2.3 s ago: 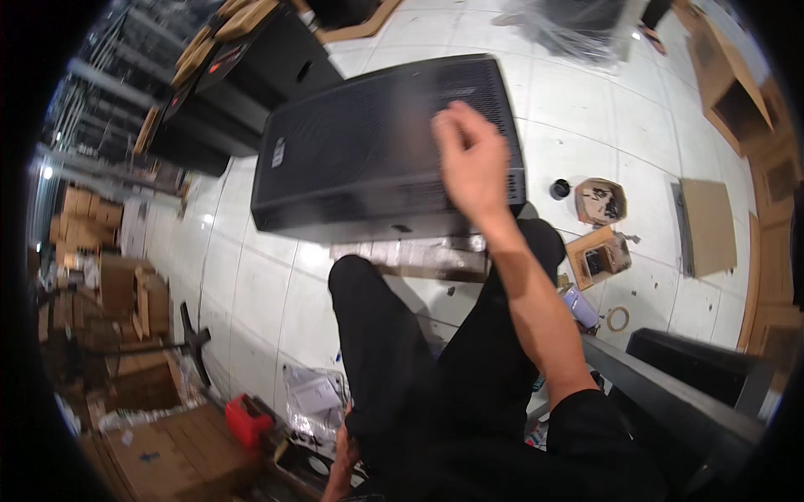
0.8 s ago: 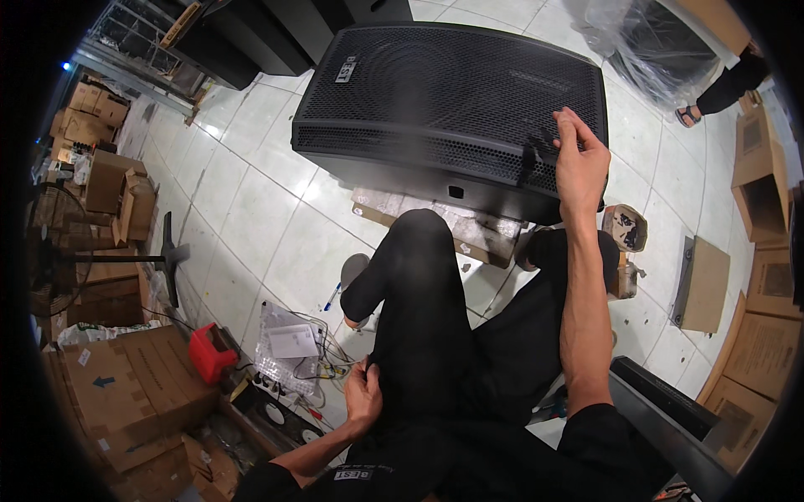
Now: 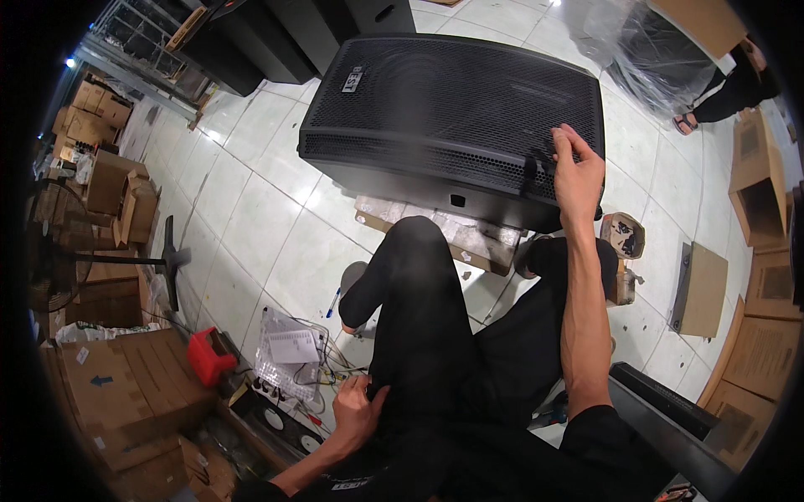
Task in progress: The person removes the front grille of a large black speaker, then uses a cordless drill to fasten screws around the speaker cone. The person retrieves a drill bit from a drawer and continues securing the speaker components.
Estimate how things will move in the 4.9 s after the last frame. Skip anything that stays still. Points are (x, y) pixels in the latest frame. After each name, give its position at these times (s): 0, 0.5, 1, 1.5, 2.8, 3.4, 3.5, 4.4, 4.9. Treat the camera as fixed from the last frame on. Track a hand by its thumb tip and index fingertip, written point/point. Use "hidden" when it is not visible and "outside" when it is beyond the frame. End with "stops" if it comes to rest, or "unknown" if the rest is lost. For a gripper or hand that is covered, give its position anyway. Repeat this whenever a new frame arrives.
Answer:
left hand: (384, 389)/(369, 380) (377, 383)/(367, 374) (338, 328)/(329, 339) (325, 152)/(314, 153) (354, 114)/(328, 116) (337, 126)/(305, 132) (336, 127)/(304, 133) (338, 133)/(305, 142) (337, 127)/(306, 133)
right hand: (558, 131)/(556, 133) (551, 134)/(550, 136) (555, 140)/(556, 140) (563, 133)/(567, 133) (598, 165)/(614, 168) (575, 177)/(607, 174) (574, 176)/(606, 173) (584, 167)/(614, 165) (584, 205)/(599, 214)

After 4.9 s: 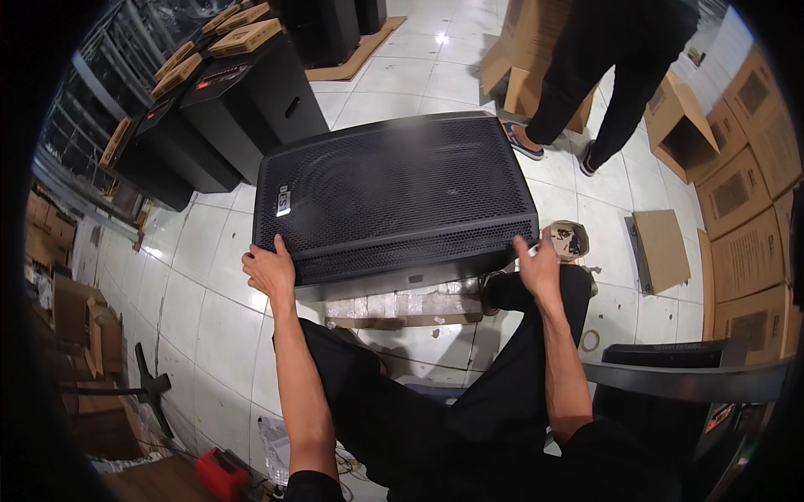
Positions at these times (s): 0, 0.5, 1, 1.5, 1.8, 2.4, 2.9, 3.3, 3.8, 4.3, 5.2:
large black speaker cabinet: (396, 203) (396, 203) (396, 203) (396, 203) (396, 203) (395, 230) (373, 234) (366, 235) (373, 229) (392, 229) (392, 229)
black metal mesh speaker grille: (393, 193) (393, 193) (393, 193) (393, 193) (393, 193) (397, 201) (377, 231) (369, 235) (371, 229) (387, 230) (390, 228)
left hand: (279, 237)/(252, 248) (278, 233)/(249, 242) (272, 222)/(248, 223) (344, 217)/(305, 220) (387, 204)/(341, 210) (382, 219)/(330, 211) (330, 239)/(284, 248) (307, 240)/(276, 248) (295, 227)/(273, 236) (326, 233)/(310, 248) (328, 230)/(318, 238)
right hand: (518, 238)/(535, 237) (523, 207)/(557, 209) (498, 212)/(523, 225) (521, 199)/(538, 198) (533, 191)/(552, 199) (511, 244)/(535, 254) (487, 214)/(508, 216) (450, 220)/(471, 233) (440, 221)/(464, 240) (465, 215)/(477, 234) (470, 201)/(486, 223)

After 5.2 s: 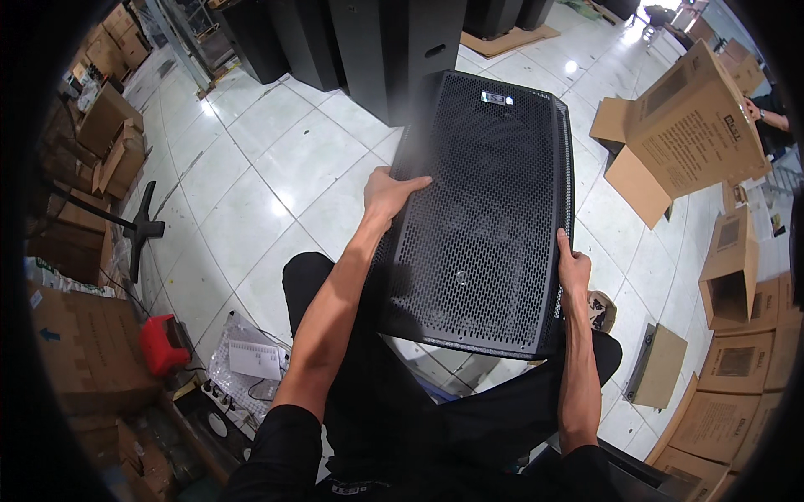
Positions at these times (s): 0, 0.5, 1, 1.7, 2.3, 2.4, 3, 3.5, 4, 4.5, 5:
black metal mesh speaker grille: (475, 211) (479, 171) (271, 260) (253, 371) (269, 374) (272, 375) (272, 374) (269, 365) (261, 367) (270, 358) (271, 359)
left hand: (428, 180)/(408, 180) (370, 143)/(352, 130) (123, 333)/(131, 305) (224, 391)/(239, 406) (237, 389)/(246, 405) (239, 389)/(248, 406) (259, 422)/(268, 429) (324, 427)/(337, 418) (308, 420)/(311, 416) (301, 414)/(311, 408) (294, 407)/(306, 403)
right hand: (561, 232)/(558, 258) (618, 194)/(611, 211) unknown

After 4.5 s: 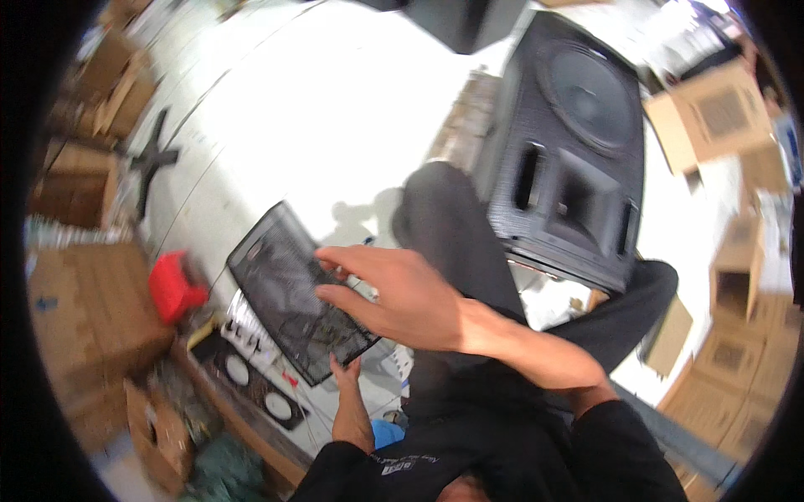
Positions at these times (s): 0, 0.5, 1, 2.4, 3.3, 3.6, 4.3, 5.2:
small white label sticker: hidden (597, 55) (597, 55) hidden hidden hidden hidden (573, 53)
left hand: (332, 353)/(341, 346) (325, 345)/(336, 340) (349, 220)/(344, 207) (534, 137)/(523, 116) (536, 137)/(523, 117) (537, 138)/(524, 117) (539, 136)/(526, 115) (541, 113)/(526, 94)
right hand: (338, 292)/(339, 256) (672, 252)/(669, 247) (631, 122)/(630, 122) (595, 50)/(594, 52) (594, 49)/(597, 53) (594, 49)/(595, 52) (596, 50)/(591, 47) (581, 53)/(582, 57)

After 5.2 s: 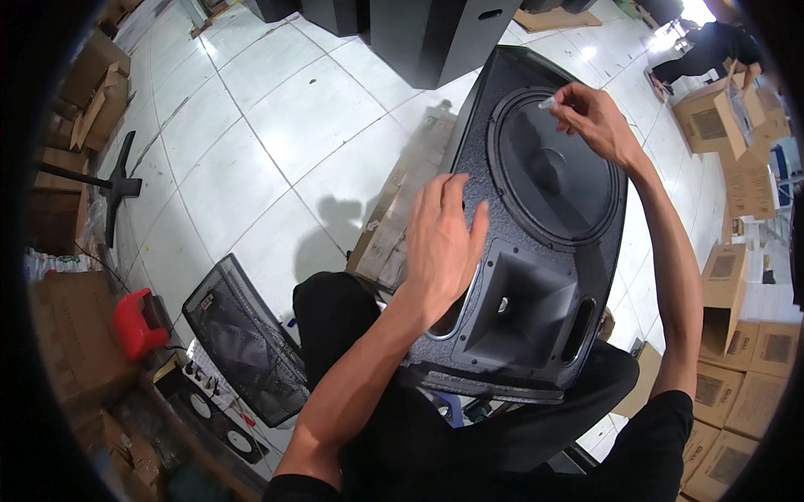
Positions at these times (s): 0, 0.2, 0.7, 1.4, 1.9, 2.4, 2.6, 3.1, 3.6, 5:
small white label sticker: (548, 103) (531, 175) (516, 224) (284, 381) (268, 360) (232, 325) (468, 382) (543, 426) (604, 408) (541, 377)
left hand: (483, 207)/(466, 179) (504, 209)/(493, 187) (500, 237)/(494, 232) (282, 381)/(289, 384) (266, 365)/(275, 366) (232, 337)/(252, 328) (451, 411)/(460, 374) (527, 446)/(527, 405) (525, 417)/(534, 399) (520, 384)/(525, 372)
right hand: (556, 108)/(558, 111) (542, 177)/(538, 182) (532, 233)/(523, 222) (540, 353)/(543, 333) (486, 379)/(499, 356) (446, 394)/(472, 365) (490, 449)/(514, 410) (545, 443)/(554, 432) (602, 419)/(602, 415) (546, 375)/(539, 376)

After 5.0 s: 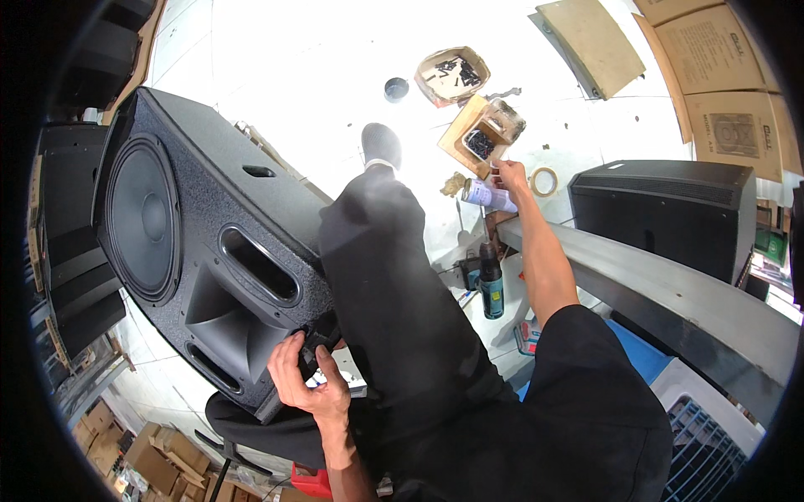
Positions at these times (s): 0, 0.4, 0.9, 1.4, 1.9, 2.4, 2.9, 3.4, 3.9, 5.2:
large black speaker cabinet: (207, 245) (207, 245) (207, 245) (207, 245) (207, 245) (207, 245) (207, 245) (207, 245) (207, 244) (209, 216)
left hand: (315, 346)/(300, 337) (319, 342)/(302, 331) (321, 342)/(303, 331) (323, 342)/(304, 331) (324, 341)/(304, 330) (325, 340)/(305, 329) (325, 338)/(307, 327) (295, 361)/(270, 357) (222, 343)/(203, 349) (149, 297)/(134, 298)
right hand: (492, 162)/(492, 169) (485, 153)/(489, 160) (476, 143)/(472, 148) (473, 143)/(470, 147) (472, 141)/(470, 145) (470, 141)/(470, 147) (487, 135)/(479, 147) (426, 37)/(418, 49) (276, 219)/(274, 156) (264, 279)/(297, 232)

